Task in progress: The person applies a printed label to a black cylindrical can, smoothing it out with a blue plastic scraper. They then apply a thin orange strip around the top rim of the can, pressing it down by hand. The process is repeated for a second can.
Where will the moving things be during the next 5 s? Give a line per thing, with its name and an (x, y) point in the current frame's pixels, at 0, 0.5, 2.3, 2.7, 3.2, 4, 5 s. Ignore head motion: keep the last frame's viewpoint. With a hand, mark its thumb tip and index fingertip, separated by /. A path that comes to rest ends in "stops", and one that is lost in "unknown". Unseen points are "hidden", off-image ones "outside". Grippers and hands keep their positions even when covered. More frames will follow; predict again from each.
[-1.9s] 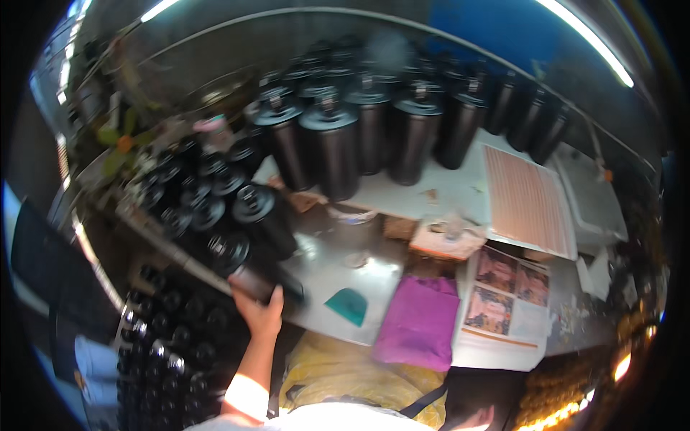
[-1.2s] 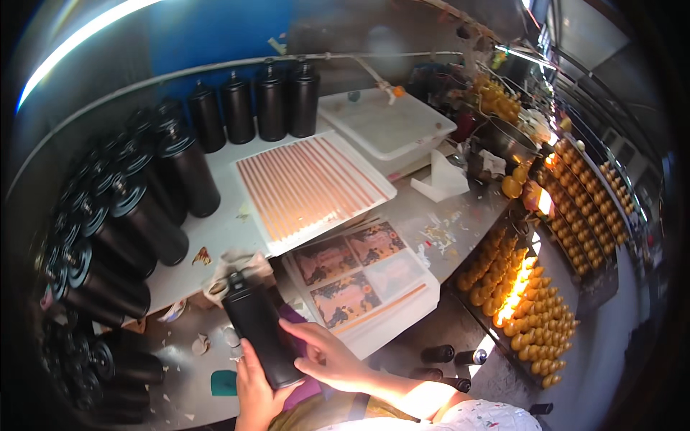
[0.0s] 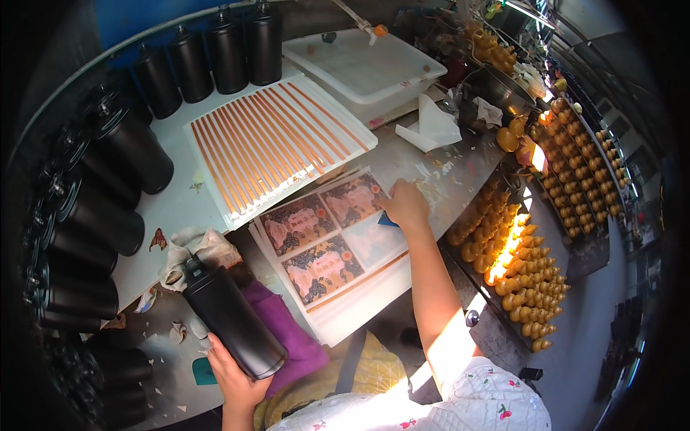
black cylindrical can: (234, 321) (233, 322) (228, 322) (229, 330) (223, 333) (217, 327) (217, 327)
printed black and gold label: (355, 200) (359, 201) (237, 263) (234, 363) (228, 430) (236, 385) (226, 330)
blue plastic scraper: (387, 219) hidden (360, 193) (334, 304) (321, 368) (298, 353) (291, 336)
left hand: (275, 364)/(207, 334) (280, 371)/(205, 335) (287, 368)/(227, 327) (279, 363)/(243, 333) (276, 352)/(195, 311) (257, 383)/(228, 359) (218, 336)/(219, 340)
right hand: (380, 202)/(395, 195) (390, 189)/(391, 188) (333, 142)/(337, 136) (298, 262)/(308, 259) (281, 325)/(285, 328) (257, 334)/(263, 329) (264, 343)/(272, 334)

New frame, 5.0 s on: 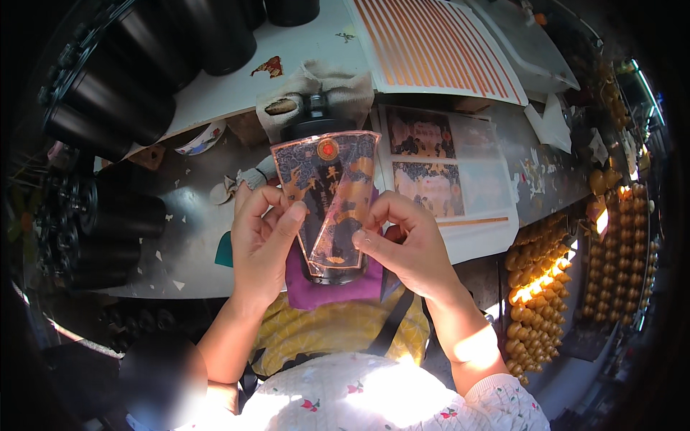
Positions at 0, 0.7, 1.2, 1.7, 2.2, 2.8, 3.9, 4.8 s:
blue plastic scraper: (392, 242) hidden hidden hidden hidden (375, 216) hidden hidden
left hand: (299, 207)/(293, 214) (314, 246)/(272, 176) (312, 256)/(284, 189) (324, 232)/(284, 156) (337, 245)/(281, 155) (354, 299)/(275, 184) (343, 251)/(307, 158) (323, 255)/(284, 175)
right hand: (354, 239)/(367, 232) (370, 253)/(383, 245) (374, 232)/(380, 214) (345, 221)/(354, 147) (351, 213)/(366, 139) (354, 166)/(364, 143) (343, 235)/(351, 151) (355, 249)/(363, 147)

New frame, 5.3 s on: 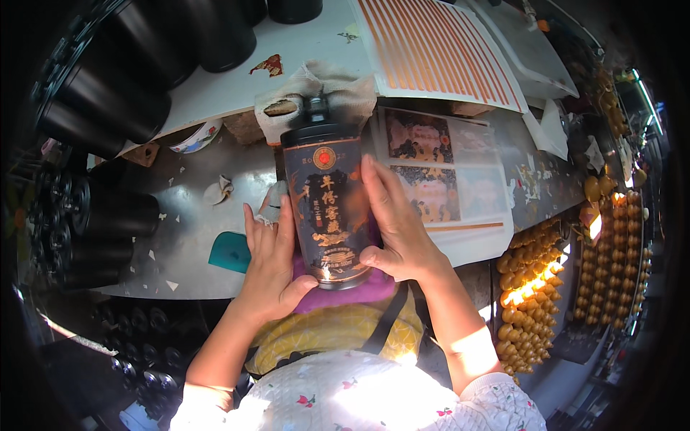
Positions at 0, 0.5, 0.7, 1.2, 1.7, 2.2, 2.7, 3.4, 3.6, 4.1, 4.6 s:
left hand: (325, 282)/(277, 196) (338, 244)/(289, 158) (341, 244)/(283, 156) (339, 245)/(272, 155) (346, 264)/(272, 160) (343, 293)/(279, 190) (314, 276)/(276, 191) (312, 268)/(278, 179) (315, 257)/(276, 165) (315, 249)/(278, 152) (288, 293)/(241, 213)
right hand: (356, 267)/(365, 159) (346, 250)/(364, 139) (346, 244)/(364, 135) (340, 255)/(360, 143) (344, 264)/(370, 147) (369, 254)/(383, 149) (351, 254)/(367, 173) (346, 264)/(368, 176) (349, 262)/(371, 169) (337, 259)/(372, 151) (431, 190)/(432, 166)

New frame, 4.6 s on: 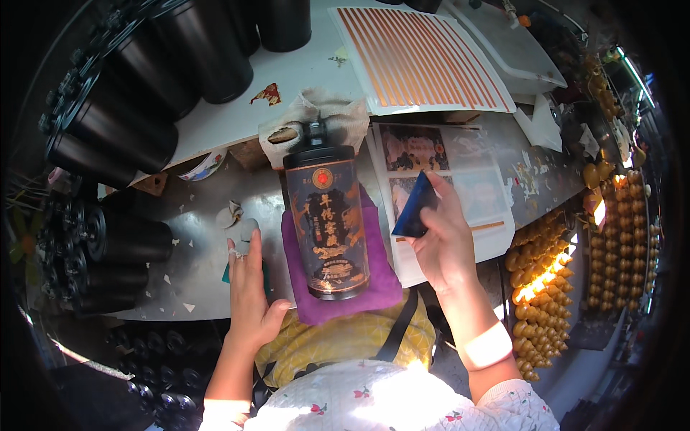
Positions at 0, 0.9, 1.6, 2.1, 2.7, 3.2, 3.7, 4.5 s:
black cylindrical can: (329, 221) (335, 219) (339, 219) (342, 220) (337, 218) (339, 220) (331, 221) (304, 224)
printed black and gold label: (330, 227) (343, 225) (349, 224) (354, 225) (351, 201) (353, 227) (333, 228) (304, 229)
blue plastic scraper: (415, 208) (342, 244) (338, 148) (360, 201) (345, 242) (309, 199) (341, 303) (368, 245)
left hand: (302, 305)/(252, 234) (344, 283)/(300, 226) (346, 285)/(287, 223) (349, 285)/(307, 226) (348, 289)/(309, 229) (347, 289)/(307, 227) (350, 291)/(282, 221) (340, 299)/(264, 223)
right hand: (429, 198)/(428, 175) (356, 277)/(348, 267) (334, 166)/(323, 148) (359, 212)/(366, 196) (335, 259)/(337, 231) (338, 223)/(332, 214) (366, 317)/(361, 317) (366, 252)/(389, 224)

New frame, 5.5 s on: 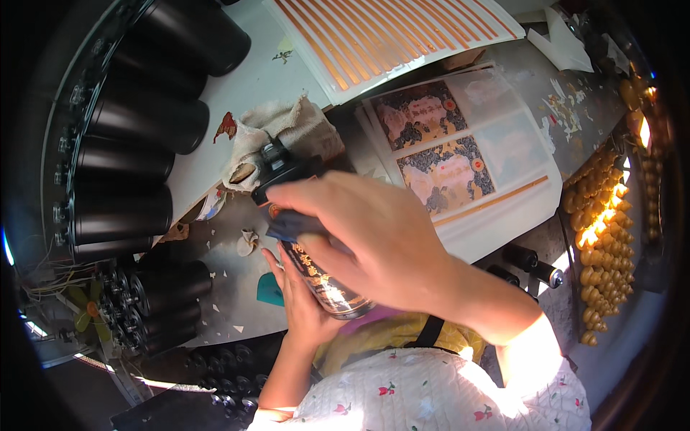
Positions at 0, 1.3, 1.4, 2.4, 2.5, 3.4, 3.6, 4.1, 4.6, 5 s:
black cylindrical can: (318, 253) (304, 241) (318, 239) stops
printed black and gold label: (320, 269) (306, 248) (321, 247) stops
blue plastic scraper: (296, 226) (348, 103) (414, 94) hidden hidden (495, 226) (456, 204) (466, 186) (476, 173) (480, 173)
thin orange strip: (491, 201) (491, 201) (491, 201) (480, 202) (480, 202) (347, 239) (312, 190) (308, 180) (316, 176) (321, 176)
left hand: (367, 298)/(279, 246) (361, 292)/(283, 243) (354, 308)/(269, 254) (284, 319)/(239, 265) (285, 318)/(240, 264) (300, 298)/(287, 291) (262, 240)/(255, 245) (255, 213)/(252, 218) (253, 208)/(257, 208) (261, 204)/(266, 203)
right hand: (320, 224)/(298, 188) (338, 152)/(325, 124) (427, 111)/(417, 95) (547, 197)/(543, 201) (545, 196)/(541, 201) (476, 123)/(466, 146) (429, 119)/(431, 124) (444, 109)/(454, 98) (455, 100)/(463, 92) (460, 98)/(470, 91)

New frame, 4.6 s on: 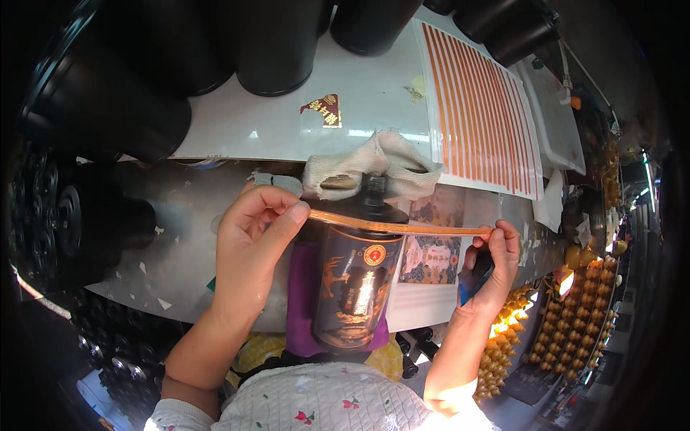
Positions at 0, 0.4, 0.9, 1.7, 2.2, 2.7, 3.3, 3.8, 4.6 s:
black cylindrical can: (357, 278) (357, 278) (357, 278) (357, 278) (358, 278) (358, 277) (357, 275) (356, 271) (328, 257)
printed black and gold label: (356, 287) (356, 287) (356, 287) (356, 287) (357, 287) (357, 286) (356, 286) (361, 285) (327, 269)
blue plastic scraper: (475, 277) (476, 277) (475, 274) (475, 274) (476, 272) (479, 276) (478, 276) (469, 274) (425, 267)
thin orange strip: (396, 227) (398, 227) (401, 229) (401, 229) (401, 229) (403, 231) (402, 230) (402, 230) (369, 216)
left hand: (304, 211)/(302, 212) (310, 210)/(310, 210) (318, 211)/(316, 209) (314, 207)/(311, 205) (336, 297)/(315, 243) (352, 297)/(306, 230) (348, 299)/(312, 236) (338, 298)/(358, 261) (357, 337)/(379, 303)
right hand: (495, 228)/(499, 223) (497, 227)/(501, 224) (499, 227)/(502, 224) (499, 225)/(501, 222) (500, 225)/(503, 223) (505, 230)/(504, 223) (505, 229)/(506, 225) (492, 229)/(493, 224) (436, 217)/(441, 202)

